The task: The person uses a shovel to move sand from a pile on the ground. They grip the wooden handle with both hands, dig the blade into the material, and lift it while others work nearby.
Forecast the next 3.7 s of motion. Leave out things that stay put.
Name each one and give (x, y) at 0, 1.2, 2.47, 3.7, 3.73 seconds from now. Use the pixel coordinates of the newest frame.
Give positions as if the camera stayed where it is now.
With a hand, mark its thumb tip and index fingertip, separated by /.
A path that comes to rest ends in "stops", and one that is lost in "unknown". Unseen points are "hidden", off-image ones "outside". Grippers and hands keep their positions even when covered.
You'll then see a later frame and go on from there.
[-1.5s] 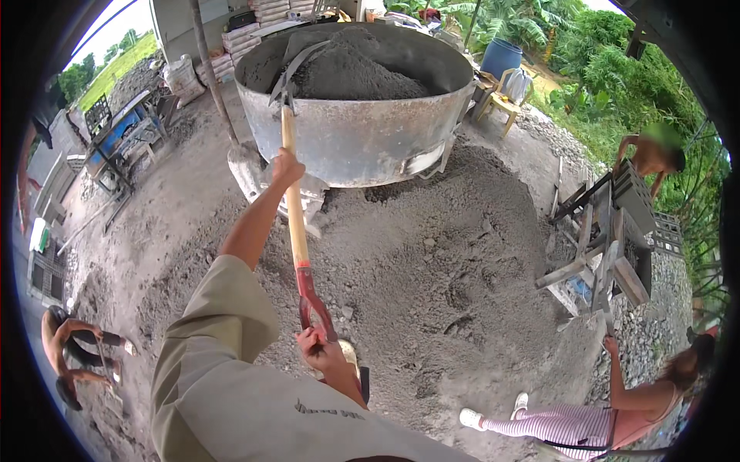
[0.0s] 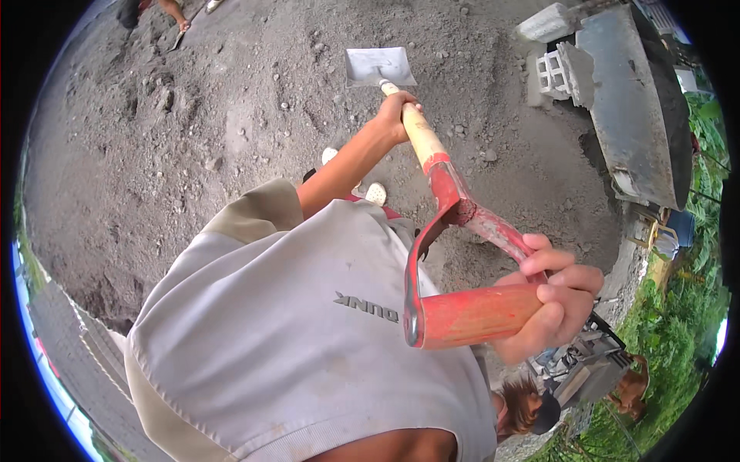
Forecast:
shovel with wooden shaft and red grip: (421, 136) (356, 42) (412, 129) (429, 134) (427, 137)
left hand: (413, 97)/(415, 103) (343, 81)/(350, 84) (403, 178)/(410, 171) (408, 101)/(405, 103) (407, 102)/(404, 104)
right hand: (544, 289)/(542, 278) (373, 89)/(376, 92) (407, 188)/(409, 190) (488, 211)/(490, 218) (484, 221)/(486, 227)

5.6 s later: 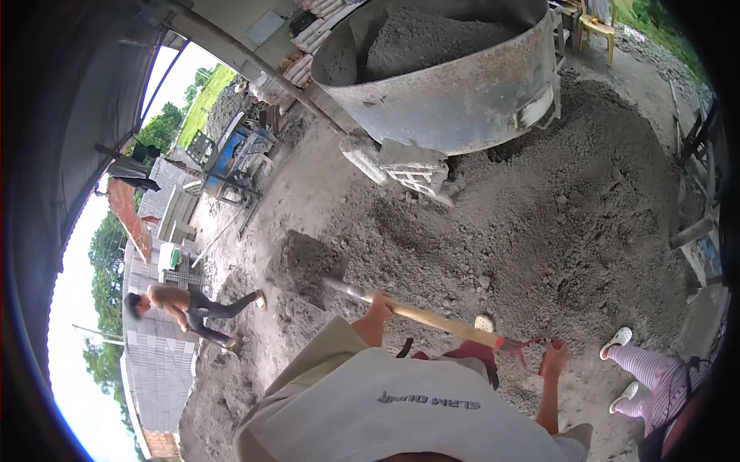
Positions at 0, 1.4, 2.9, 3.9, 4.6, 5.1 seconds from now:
shovel with wooden shaft and red grip: (422, 316) (423, 332) (301, 444) (279, 389) (355, 404) (374, 389)
left hand: (387, 292)/(388, 295) (415, 307)/(421, 310) (296, 453)/(304, 452) (261, 394)/(265, 401) (363, 420)/(365, 414) (390, 383)/(412, 380)
right hand: (549, 346)/(553, 345) (470, 363)/(485, 340) (313, 461)/(317, 450) (272, 399)/(276, 398) (367, 440)/(370, 427) (417, 442)/(424, 423)

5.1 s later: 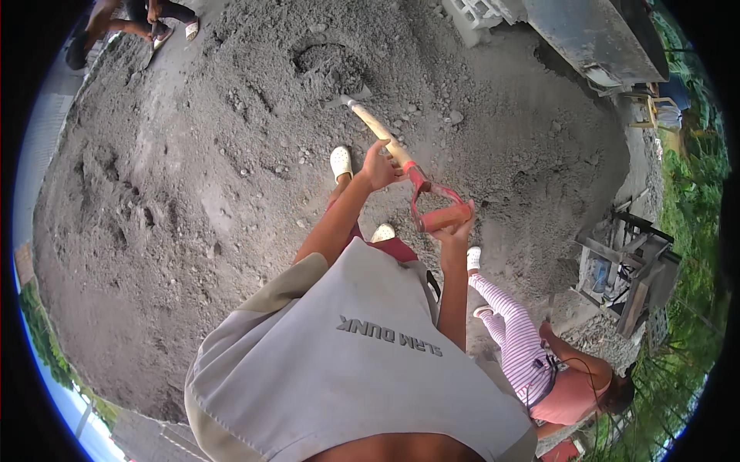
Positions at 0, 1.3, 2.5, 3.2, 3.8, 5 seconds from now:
shovel with wooden shaft and red grip: (379, 131) (375, 136) outside (507, 75) (351, 145) (244, 207)
left hand: (389, 137)/(405, 149) (311, 133)/(314, 139) outside (457, 54)/(457, 59) (335, 125)/(336, 127) (225, 238)/(234, 231)
right hand: (442, 223)/(460, 198) (510, 117)/(515, 120) (546, 94)/(543, 93) (642, 179)/(643, 164) (541, 168)/(527, 144) (267, 254)/(269, 217)

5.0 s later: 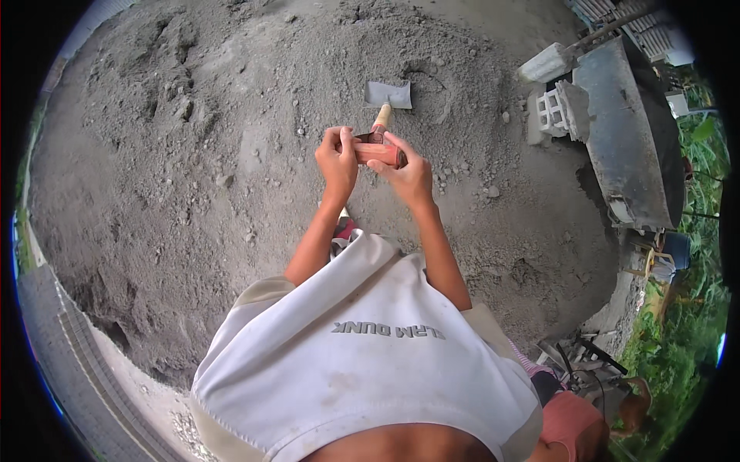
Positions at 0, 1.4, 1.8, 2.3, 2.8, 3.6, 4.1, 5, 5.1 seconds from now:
shovel with wooden shaft and red grip: (382, 119) (351, 97) (395, 149) (430, 194) (440, 168) (411, 222) (441, 222) (500, 216) (511, 197)
left hand: (345, 129)/(351, 132) (311, 113)/(315, 110) (389, 186)/(393, 192) (431, 213)/(438, 219) (426, 157)/(432, 163) (400, 194)/(398, 196) (409, 187)/(401, 188) (467, 182)/(466, 187) (480, 149)/(480, 156)
right hand: (371, 164)/(389, 142) (312, 135)/(319, 129) (391, 207)/(393, 200) (455, 251)/(457, 244) (481, 217)/(480, 222) (459, 330)/(457, 332) (518, 285)/(520, 288) (551, 286)/(553, 284) (547, 278)/(549, 277)

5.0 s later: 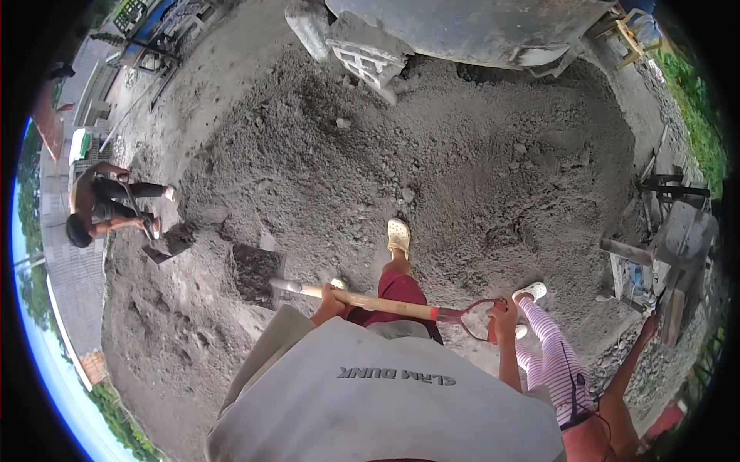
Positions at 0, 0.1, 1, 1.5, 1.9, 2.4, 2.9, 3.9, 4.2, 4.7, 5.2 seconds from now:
shovel with wooden shaft and red grip: (372, 303) (358, 286) (355, 1) (362, 45) (384, 40) (387, 33) (311, 195) (240, 343) (255, 370) (240, 386) (219, 388)
left hand: (336, 282)/(339, 288) (307, 258)/(314, 262) (379, 30)/(356, 24) (384, 86)/(363, 83) (406, 71)/(404, 81) (414, 69)/(408, 76) (334, 187)/(333, 193) (274, 303)/(282, 304) (271, 316)/(279, 318) (244, 397)/(248, 382) (233, 406)/(230, 402)
right hand: (493, 311)/(500, 298) (478, 311)/(485, 299) (402, 171)/(398, 171) (404, 177)/(401, 173) (413, 183)/(408, 186) (464, 198)/(468, 194) (403, 252)/(397, 245) (236, 416)/(227, 402) (262, 450)/(248, 438) (272, 417)/(270, 412) (247, 413)/(244, 410)

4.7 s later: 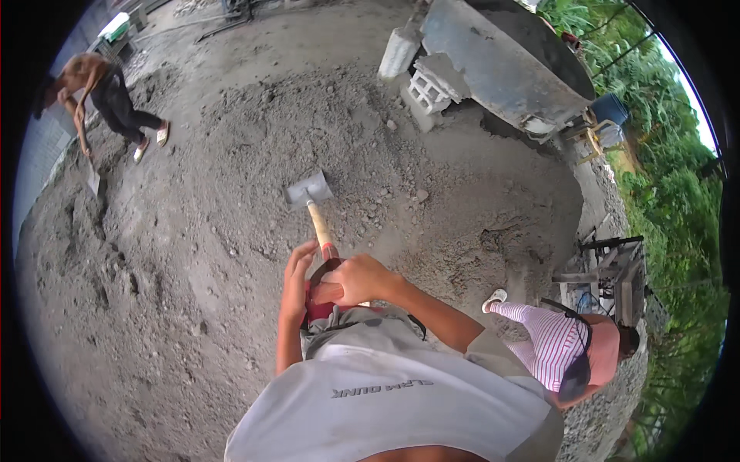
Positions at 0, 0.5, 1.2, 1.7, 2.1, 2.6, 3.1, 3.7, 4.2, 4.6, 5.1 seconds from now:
shovel with wooden shaft and red grip: (320, 228) (280, 223) (287, 233) (251, 217) (263, 196) (310, 244) (347, 288) (355, 242) (361, 261) (401, 263) (416, 246)
left hand: (309, 252)/(314, 240) (277, 265)/(281, 254) (280, 271)/(282, 265) (235, 234)/(237, 226) (243, 212)/(246, 207) (323, 276)/(321, 275) (357, 305)/(358, 315) (349, 235)/(358, 242) (344, 245)/(343, 247) (361, 245)/(362, 249) (356, 261)/(362, 264)
right hand: (338, 294)/(340, 283) (299, 281)/(297, 274) (291, 292)/(294, 287) (260, 259)/(262, 254) (251, 241)/(257, 238) (323, 288)/(323, 275) (376, 325)/(385, 313) (410, 284)/(408, 287) (439, 315)/(442, 318) (501, 278)/(502, 279) (494, 195)/(496, 195)

